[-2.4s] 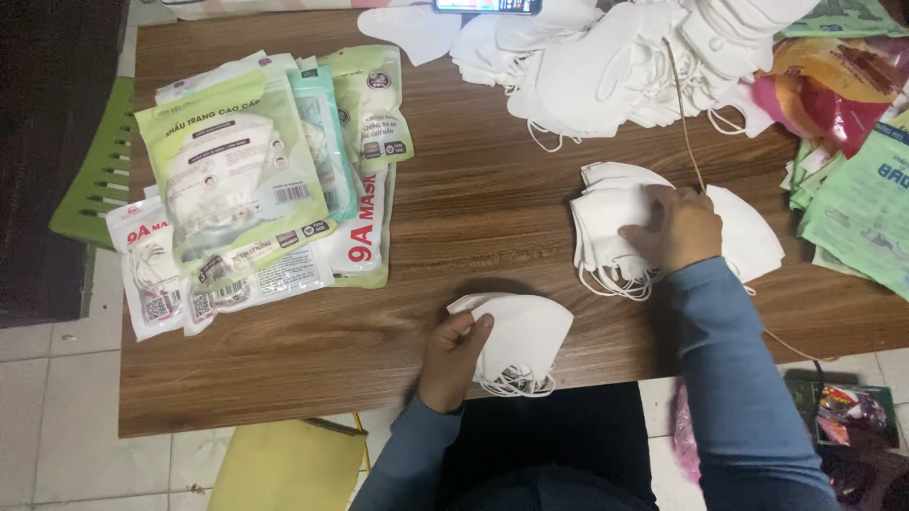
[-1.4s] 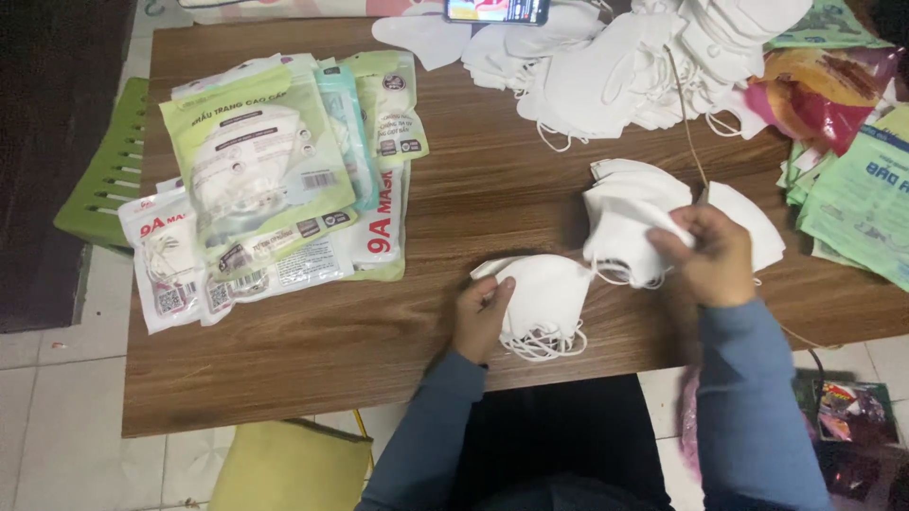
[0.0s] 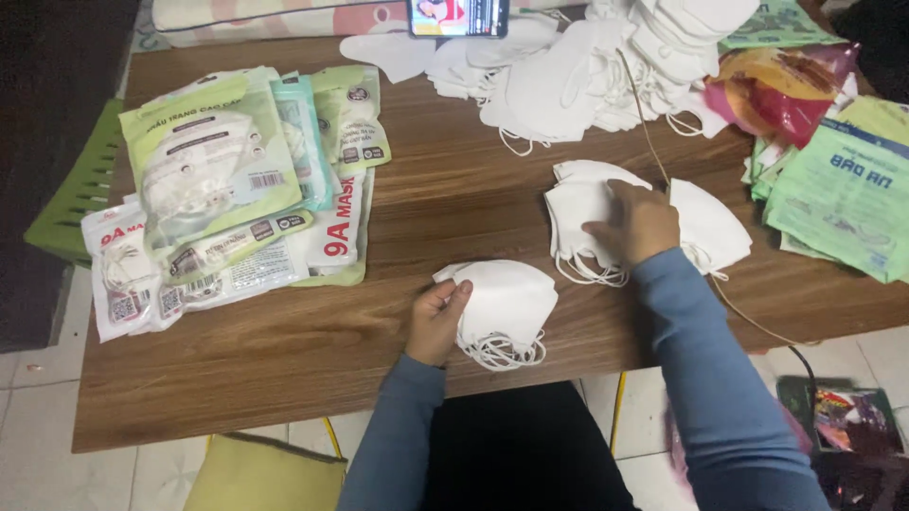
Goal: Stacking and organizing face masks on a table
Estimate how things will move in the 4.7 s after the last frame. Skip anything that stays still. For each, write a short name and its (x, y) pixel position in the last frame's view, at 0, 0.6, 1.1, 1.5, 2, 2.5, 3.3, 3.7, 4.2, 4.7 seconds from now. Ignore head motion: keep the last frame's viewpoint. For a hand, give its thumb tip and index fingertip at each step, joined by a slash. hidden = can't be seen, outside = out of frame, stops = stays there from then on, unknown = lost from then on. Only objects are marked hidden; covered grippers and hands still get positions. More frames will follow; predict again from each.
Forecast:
white folded mask: (582, 217) (586, 217) (600, 210) (595, 216) (558, 257) (509, 292) (512, 294) (511, 294) hidden hidden
white folded mask: hidden hidden hidden hidden hidden (589, 209) (584, 209) (584, 214) (533, 290) (508, 301)
left hand: (466, 284)/(471, 287) (464, 288)/(469, 286) (479, 280)/(483, 278) (478, 282)/(484, 281) (473, 277)/(480, 282) (481, 278)/(486, 280) (476, 279)/(482, 279) (472, 279)/(479, 281) (471, 280)/(477, 281) (481, 280)/(486, 278)
right hand: (589, 227)/(609, 185) (594, 223)/(608, 193) (604, 216)/(622, 191) (621, 209)/(627, 189) (578, 237)/(582, 224) (528, 278)/(531, 271) (595, 225)/(621, 176) (602, 216)/(619, 200) (540, 286)/(545, 272) (516, 296)/(518, 280)

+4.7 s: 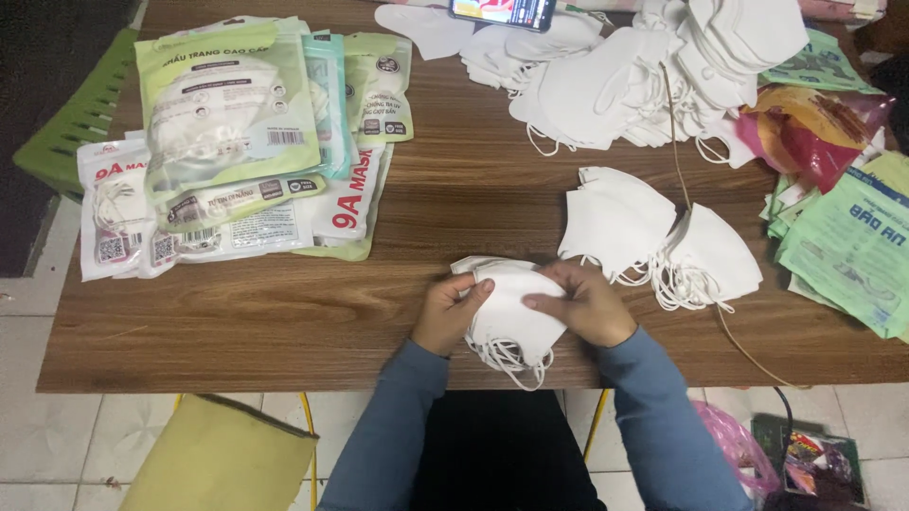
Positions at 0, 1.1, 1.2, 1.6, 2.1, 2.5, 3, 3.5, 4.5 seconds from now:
white folded mask: (611, 226) (560, 294) (542, 302) (523, 304) (519, 291) (520, 299) (520, 299) (521, 298) hidden
white folded mask: hidden hidden hidden (620, 209) (620, 209) (615, 210) (616, 228) (634, 230) (510, 302)
right hand: (524, 303)/(529, 287) (572, 286)/(578, 272) (553, 290)/(557, 282) (538, 297)/(541, 288) (621, 226)/(648, 191) (610, 229)/(650, 187) (612, 241)/(641, 211) (635, 234)/(650, 226) (520, 314)/(528, 287)

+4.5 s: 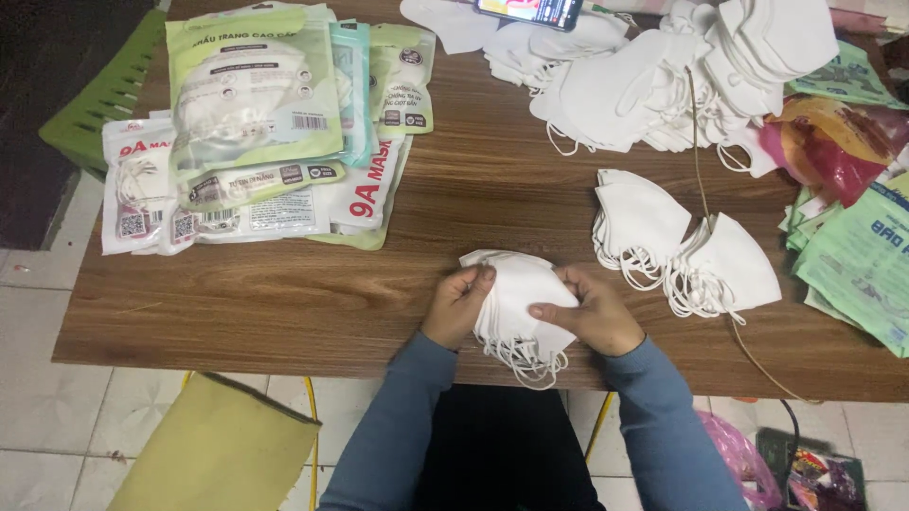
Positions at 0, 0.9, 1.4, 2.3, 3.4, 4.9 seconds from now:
white folded mask: (642, 216) (626, 214) (620, 225) (572, 312) (532, 300) hidden
white folded mask: hidden hidden hidden (627, 220) (627, 220) (568, 303)
right hand: (532, 311)/(542, 285) (615, 233)/(656, 193) (620, 243)/(656, 199) (589, 288)/(597, 277) (556, 285)/(564, 279) (597, 283)/(599, 272)

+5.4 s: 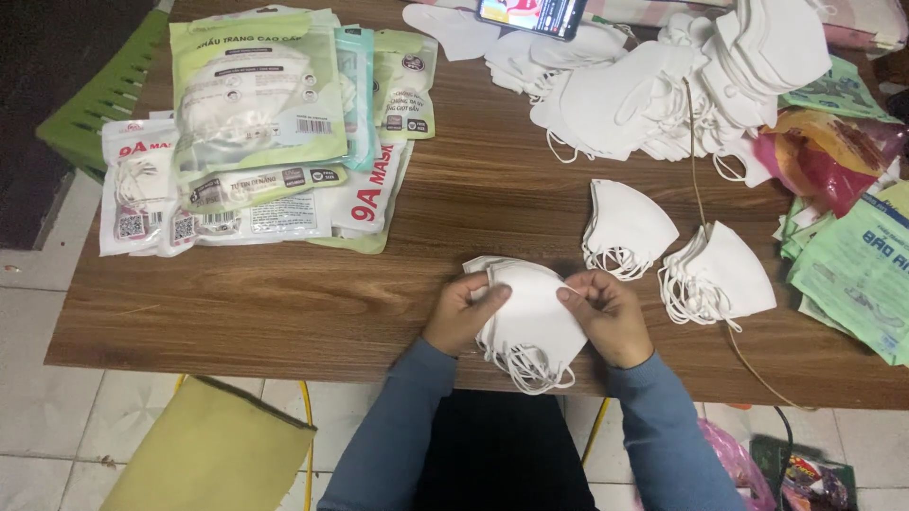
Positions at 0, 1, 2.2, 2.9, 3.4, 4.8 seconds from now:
stack of white masks: (525, 315) (533, 312) (546, 347) (533, 347) (422, 333) (544, 311)
small stack of white masks: hidden hidden (495, 277) (495, 277) (506, 299) (665, 277)
white folded mask: (629, 221) (615, 227) (565, 345) hidden hidden hidden
left hand: (516, 294)/(518, 287) (511, 287)/(512, 280) (520, 310)/(528, 305) (517, 324)/(505, 299) (396, 314)/(399, 284) (529, 299)/(528, 283)
right hand: (560, 294)/(566, 286) (605, 236)/(637, 205) (564, 345)/(569, 318) (559, 346)/(566, 315) (509, 301)/(536, 255) (669, 268)/(680, 258)

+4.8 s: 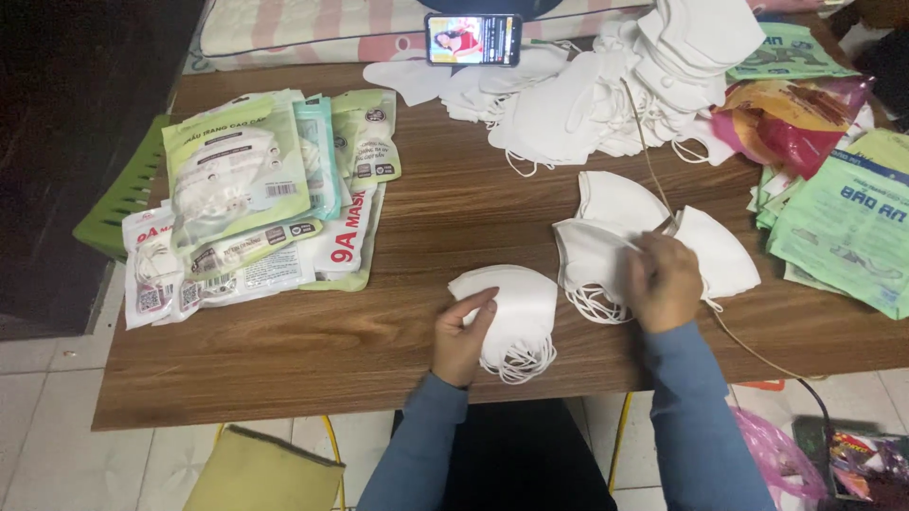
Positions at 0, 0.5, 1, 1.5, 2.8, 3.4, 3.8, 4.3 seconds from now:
white folded mask: (596, 255) (527, 317) (524, 313) (521, 309) hidden hidden hidden hidden
white folded mask: hidden (603, 250) (596, 249) (594, 253) (526, 309) (526, 313) (525, 313) hidden
white folded mask: hidden hidden hidden hidden (588, 248) (589, 248) (590, 244) (571, 291)
right hand: (627, 252)/(636, 241) (546, 296)/(548, 290) (611, 259)/(632, 218) (633, 244)/(632, 232) (606, 261)/(622, 221) (620, 253)/(623, 226) (618, 254)/(624, 233) (586, 265)/(583, 249)

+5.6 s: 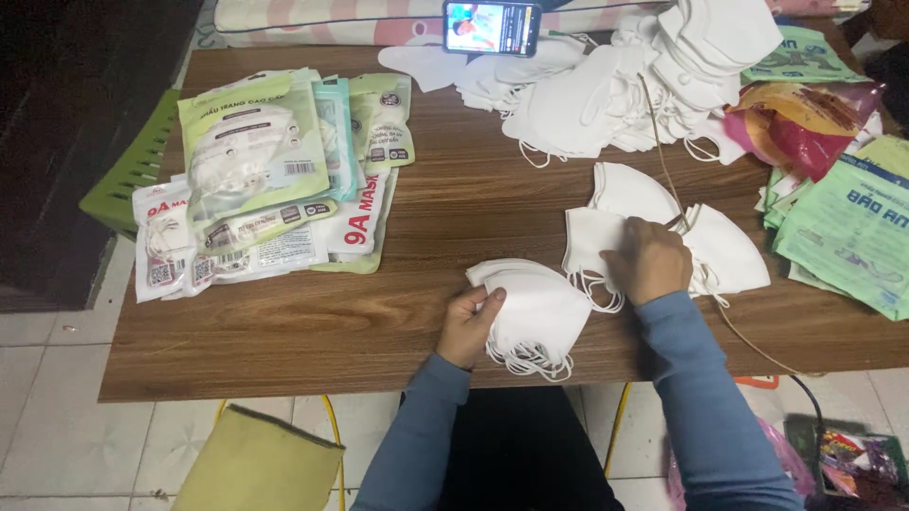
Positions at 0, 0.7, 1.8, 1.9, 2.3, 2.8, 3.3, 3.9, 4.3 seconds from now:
white folded mask: (595, 238) (602, 242) (609, 254) (586, 287) (544, 307) (543, 309) (543, 309) hidden hidden
white folded mask: hidden hidden hidden hidden (612, 232) (603, 233) (600, 239) (547, 304) (539, 312)
right hand: (609, 257)/(630, 224) (633, 246)/(641, 236) (642, 237)/(655, 234) (602, 259)/(612, 254) (564, 289)/(569, 283) (615, 249)/(638, 216) (628, 238)/(636, 226) (555, 291)/(557, 288) (541, 307)/(548, 300)

